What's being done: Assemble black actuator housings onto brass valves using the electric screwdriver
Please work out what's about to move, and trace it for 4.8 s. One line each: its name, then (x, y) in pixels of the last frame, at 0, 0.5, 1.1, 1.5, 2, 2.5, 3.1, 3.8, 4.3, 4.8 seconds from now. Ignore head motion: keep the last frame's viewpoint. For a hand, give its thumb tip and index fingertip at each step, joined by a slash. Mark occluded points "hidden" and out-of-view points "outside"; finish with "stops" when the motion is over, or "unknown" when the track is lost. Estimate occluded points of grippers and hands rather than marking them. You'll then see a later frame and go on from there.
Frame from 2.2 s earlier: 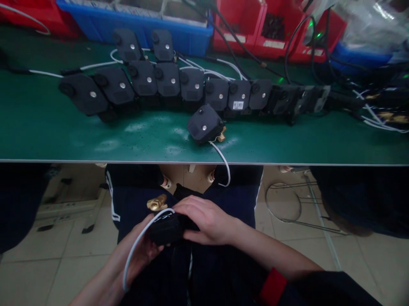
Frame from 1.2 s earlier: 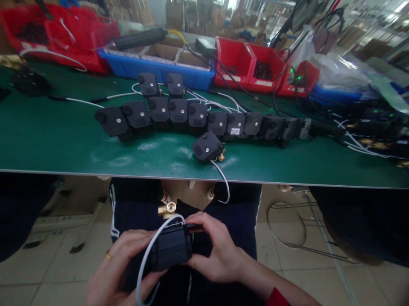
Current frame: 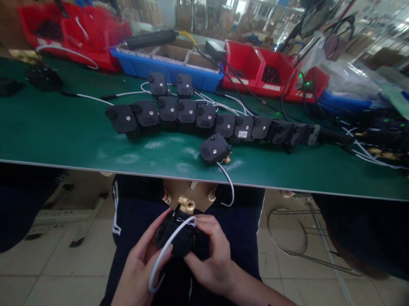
black actuator body with brass valve and white cable: (180, 228) (181, 245) (188, 285) (186, 278) (186, 261) (187, 297) (191, 286) (189, 273) (180, 209) (184, 209)
black actuator cover: (173, 241) (166, 252) (175, 294) (176, 280) (178, 263) (173, 297) (181, 287) (178, 273) (166, 208) (171, 207)
left hand: (172, 241)/(166, 214) (170, 263)/(171, 229) (178, 254)/(188, 254) (179, 232)/(190, 253) (176, 230)/(185, 246) (184, 243)/(185, 271) (188, 228)/(189, 254) (185, 221)/(185, 247) (156, 199)/(165, 197) (170, 212)/(170, 193)
right hand: (187, 244)/(192, 227) (190, 276)/(196, 243) (184, 271)/(195, 270) (188, 262)/(193, 274) (187, 251)/(192, 260) outside/(192, 297) (190, 251)/(194, 270) (188, 240)/(191, 258) (185, 216)/(183, 220) (195, 206)/(193, 216)

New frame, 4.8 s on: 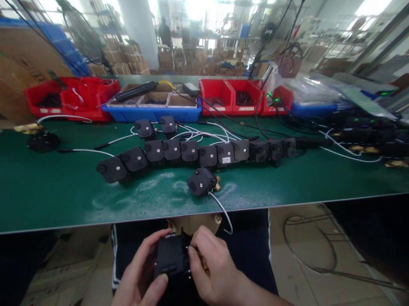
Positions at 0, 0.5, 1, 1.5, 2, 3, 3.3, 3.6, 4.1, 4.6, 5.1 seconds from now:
black actuator body with brass valve and white cable: (181, 255) (177, 281) (175, 271) (176, 279) (176, 276) (176, 270) (194, 253) (203, 248) (211, 246) stops
black actuator cover: (167, 256) (163, 282) (161, 272) (163, 279) (164, 277) (165, 272) (107, 250) (142, 260) (144, 268) (148, 268) (149, 267)
left hand: (165, 263)/(167, 236) (160, 250)/(169, 254) (152, 251)/(168, 244) (159, 245)/(173, 245) (154, 247)/(167, 241) (163, 241)/(171, 241) (106, 226)/(129, 223) (139, 229)/(167, 226) (140, 233)/(170, 244) (138, 237)/(167, 236) (139, 236)/(169, 236)
right hand: (191, 249)/(191, 261) (185, 275)/(184, 287) (175, 262)/(179, 260) (179, 270)/(179, 264) (179, 269)/(180, 261) (180, 266)/(182, 262) (199, 240)/(193, 251) (208, 231)/(195, 228) (219, 231)/(203, 237) (215, 232)/(199, 241) (213, 231)/(197, 242)

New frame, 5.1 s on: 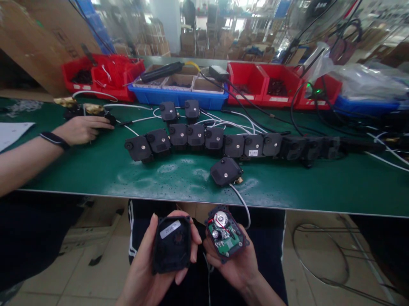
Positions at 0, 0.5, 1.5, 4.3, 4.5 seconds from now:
black actuator body with brass valve and white cable: (226, 234) (221, 236) (222, 239) hidden (191, 185)
black actuator cover: (173, 244) (171, 245) (170, 248) (155, 188) (149, 177)
left hand: (164, 214)/(190, 219) (161, 214)/(189, 219) (160, 218)/(189, 220) (140, 167)/(159, 173) (134, 157)/(161, 164)

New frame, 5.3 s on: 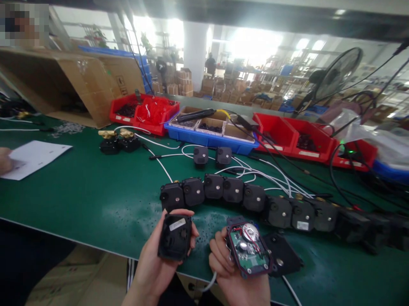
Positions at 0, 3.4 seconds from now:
black actuator body with brass valve and white cable: (247, 248) (234, 264)
right hand: (237, 234)/(225, 236) (242, 232)/(211, 249)

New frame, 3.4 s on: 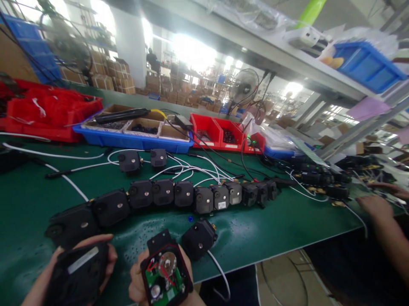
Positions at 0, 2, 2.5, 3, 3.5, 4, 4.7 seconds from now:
black actuator body with brass valve and white cable: (165, 274) (168, 267) (170, 266) (168, 267) (177, 267) (175, 268) (174, 268)
right hand: (174, 236)/(141, 270) (177, 239)/(148, 260) (170, 239)/(144, 262) (164, 247)/(147, 261) (161, 251)/(155, 263) (159, 253)/(150, 266) (158, 252)/(150, 267)

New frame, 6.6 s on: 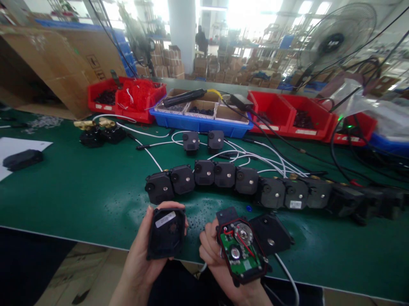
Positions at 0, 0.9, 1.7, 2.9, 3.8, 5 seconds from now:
black actuator body with brass valve and white cable: (240, 249) (234, 244) (235, 244) (223, 265) (222, 284) outside
black actuator cover: (166, 233) (159, 230) (151, 230) (161, 264) (177, 277) (181, 289)
left hand: (157, 203)/(179, 208) (160, 205)/(178, 209) (159, 209)/(171, 210) (150, 232)/(175, 227) (167, 244)/(182, 232) (177, 243)/(191, 242)
right hand: (220, 228)/(216, 237) (220, 225)/(216, 230) (220, 225)/(215, 233) (239, 250)/(221, 232) (227, 273)/(216, 257) (241, 279)/(239, 276)

